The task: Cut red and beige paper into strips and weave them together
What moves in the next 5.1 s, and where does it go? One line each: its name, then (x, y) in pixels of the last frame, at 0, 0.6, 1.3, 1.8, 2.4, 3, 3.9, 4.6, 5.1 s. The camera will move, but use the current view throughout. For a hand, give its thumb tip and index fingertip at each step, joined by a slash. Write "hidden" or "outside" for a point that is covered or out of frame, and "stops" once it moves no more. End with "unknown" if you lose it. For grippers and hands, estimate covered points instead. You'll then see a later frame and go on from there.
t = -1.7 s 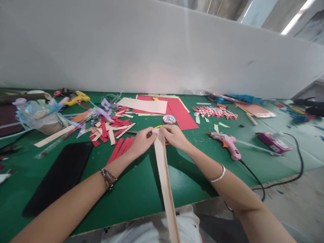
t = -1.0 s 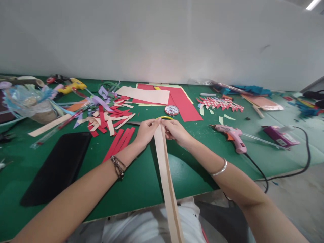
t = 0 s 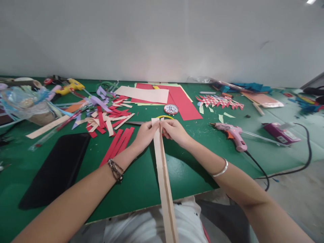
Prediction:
wide beige paper strip: (163, 172) (161, 167) (164, 159) (162, 151) (163, 150) (155, 144) (155, 139) (154, 136) (154, 131)
narrow beige paper strip: hidden hidden (169, 159) (167, 151) (168, 150) (161, 144) (160, 139) (159, 136) (159, 129)
left hand: (161, 121)/(160, 131) (163, 123)/(160, 132) (157, 118)/(155, 131) (161, 123)/(160, 131) (163, 126)/(162, 131) (160, 121)/(157, 131) (157, 119)/(153, 131) (156, 121)/(153, 132) (159, 123)/(155, 135)

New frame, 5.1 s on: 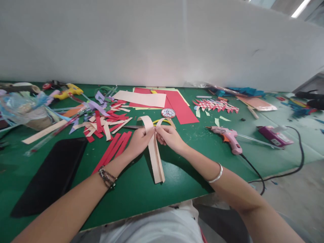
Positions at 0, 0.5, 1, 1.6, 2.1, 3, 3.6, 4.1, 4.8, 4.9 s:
wide beige paper strip: (151, 135) (149, 127) (146, 123) (147, 121) (149, 117) (147, 116) (144, 115) (142, 115) (141, 112) (138, 111)
narrow beige paper strip: (156, 134) (156, 126) (160, 123) (158, 121) (163, 117) (166, 119) (161, 116) (162, 116) (163, 112) (166, 110)

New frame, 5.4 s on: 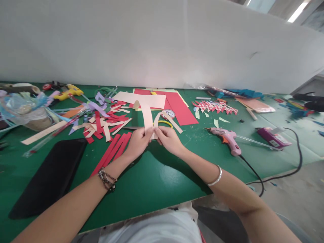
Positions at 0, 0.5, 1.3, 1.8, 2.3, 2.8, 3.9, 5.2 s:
wide beige paper strip: (145, 108) (144, 108) (143, 109) (146, 111) (146, 113) (147, 113) (143, 120) (157, 137)
narrow beige paper strip: (161, 113) (161, 113) (161, 113) (161, 113) (162, 114) (162, 113) (162, 112) (135, 93)
left hand: (155, 129)/(150, 139) (155, 126)/(152, 136) (156, 125)/(151, 138) (154, 129)/(148, 140) (155, 127)/(153, 136) (154, 128)/(152, 139) (160, 131)/(160, 148) (133, 87)/(143, 85)
right hand: (155, 129)/(159, 140) (156, 126)/(160, 139) (155, 126)/(159, 137) (155, 128)/(160, 139) (156, 127)/(160, 139) (155, 126)/(158, 140) (162, 119)/(159, 124) (159, 101)/(165, 113)

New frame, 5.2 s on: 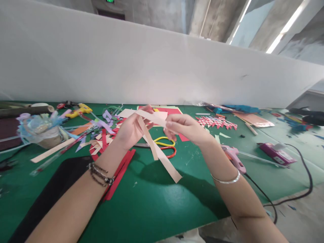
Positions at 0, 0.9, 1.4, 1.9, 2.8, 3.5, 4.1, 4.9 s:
narrow beige paper strip: (144, 116) (148, 148) (156, 130) (155, 133) (154, 132) (154, 131) (155, 130) (153, 127)
left hand: (142, 110)/(151, 109) (164, 128)/(162, 140) (164, 132)/(157, 139) (161, 136)/(155, 141) (156, 134)/(155, 138) (153, 133)/(151, 137) unknown
right hand: (166, 124)/(171, 134) (157, 132)/(155, 132) (174, 118)/(180, 120) (167, 131)/(171, 136) (164, 134)/(169, 139) (166, 132)/(167, 138) (175, 138)/(174, 139) (174, 134)/(171, 137)

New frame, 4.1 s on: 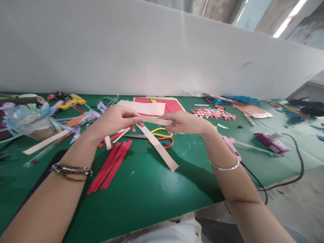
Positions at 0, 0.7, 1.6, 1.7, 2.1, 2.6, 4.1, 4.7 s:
narrow beige paper strip: (149, 119) (148, 117) (147, 108) (147, 108) (148, 107) (143, 121) (142, 123) (128, 176)
right hand: (171, 128)/(169, 129) (170, 124)/(166, 127) (171, 104)/(169, 108) (171, 104)/(169, 107) (173, 102)/(168, 104) (167, 108)/(161, 113) (162, 109)/(169, 122) (134, 149)/(143, 154)

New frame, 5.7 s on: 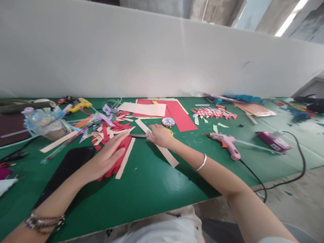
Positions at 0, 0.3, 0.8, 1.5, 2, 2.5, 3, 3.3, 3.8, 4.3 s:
wide beige paper strip: (159, 144) (161, 145) (169, 155) (162, 163) (159, 162) (159, 162) (155, 163) stops
left hand: (124, 149)/(130, 134) (135, 149)/(139, 132) (150, 161)/(155, 151) (154, 166)/(152, 166) (151, 162)/(145, 167) (148, 164)/(144, 166) (146, 165)/(143, 169) (143, 164)/(135, 171) (143, 164)/(133, 170) (140, 164)/(133, 170)
right hand: (149, 137)/(150, 130) (151, 139)/(146, 129) (159, 161)/(159, 161) (161, 166)/(162, 166) (160, 161)/(163, 163) (161, 161)/(167, 161) (153, 163)/(158, 165) (152, 163)/(158, 164) stops

